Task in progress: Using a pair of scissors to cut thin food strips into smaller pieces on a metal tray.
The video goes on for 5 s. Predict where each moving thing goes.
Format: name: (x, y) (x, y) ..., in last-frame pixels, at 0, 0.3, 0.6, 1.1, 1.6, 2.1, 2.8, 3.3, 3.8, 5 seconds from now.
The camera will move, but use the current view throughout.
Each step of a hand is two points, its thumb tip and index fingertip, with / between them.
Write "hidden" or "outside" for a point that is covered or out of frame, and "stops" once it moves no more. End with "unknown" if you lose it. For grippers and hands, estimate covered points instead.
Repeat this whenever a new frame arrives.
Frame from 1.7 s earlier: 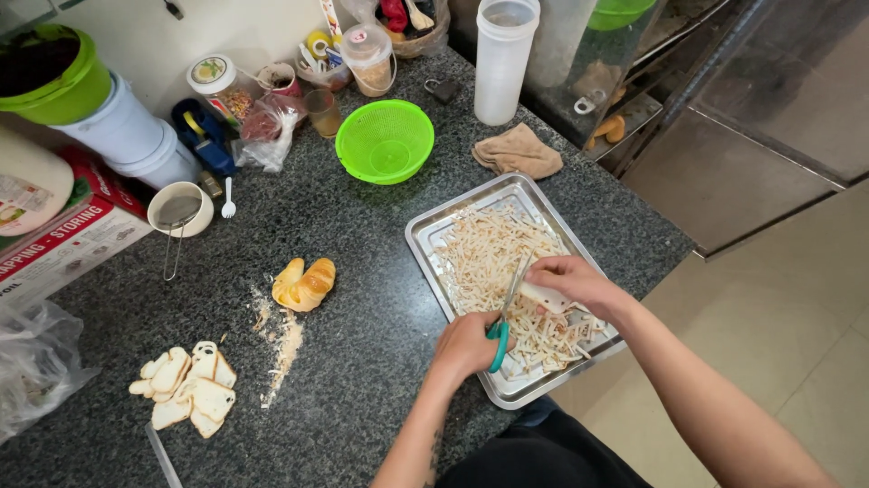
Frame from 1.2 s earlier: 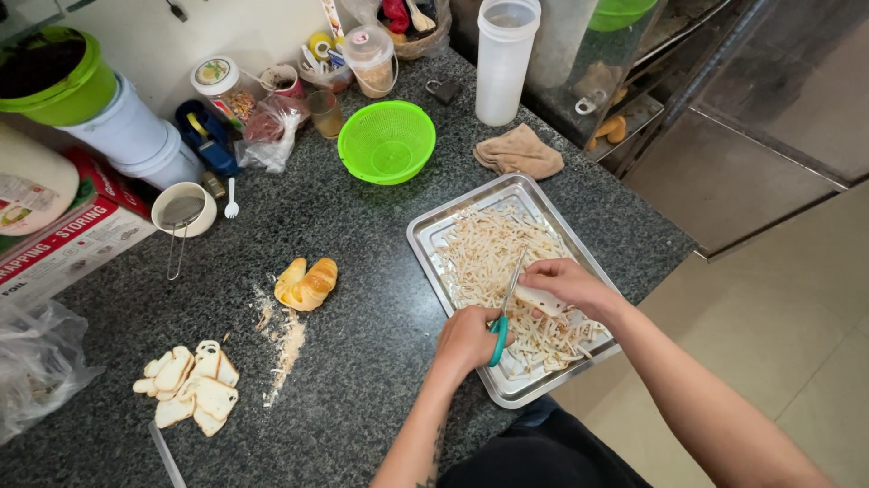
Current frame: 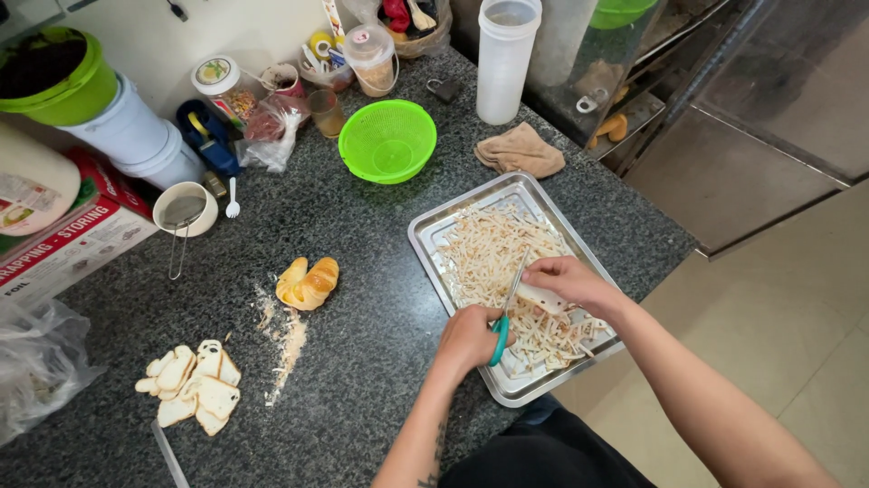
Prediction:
small stack of white bread slices: (542, 294) (544, 287) (547, 283) (543, 289) (546, 284) (547, 287) (547, 288) (549, 276) (549, 281) (547, 288)
left hand: (514, 339)/(504, 340) (511, 336)/(500, 335) (512, 340)/(504, 329) (513, 338)/(502, 337) (511, 337)/(504, 333) (520, 340)/(510, 320) (518, 337)/(510, 334) (515, 337)/(505, 322) (518, 336)/(509, 320) (520, 337)/(514, 335)

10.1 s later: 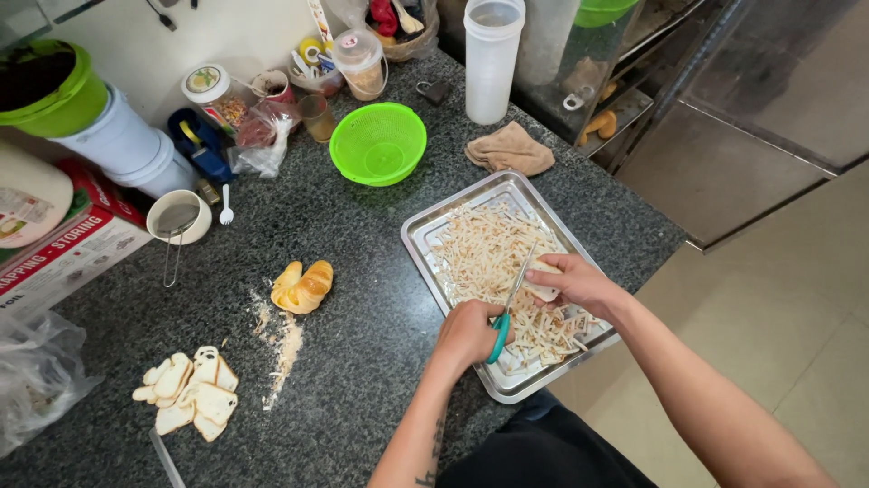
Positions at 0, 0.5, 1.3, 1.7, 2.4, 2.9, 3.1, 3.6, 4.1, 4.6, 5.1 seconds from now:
left hand: (514, 335)/(506, 333) (509, 334)/(500, 318) (512, 326)/(504, 326) (514, 326)/(505, 327) (510, 335)/(501, 316) (512, 333)/(506, 329) (512, 329)/(504, 329) (504, 329)/(497, 320) (511, 332)/(500, 315) (511, 331)/(504, 323) (512, 330)/(504, 328)

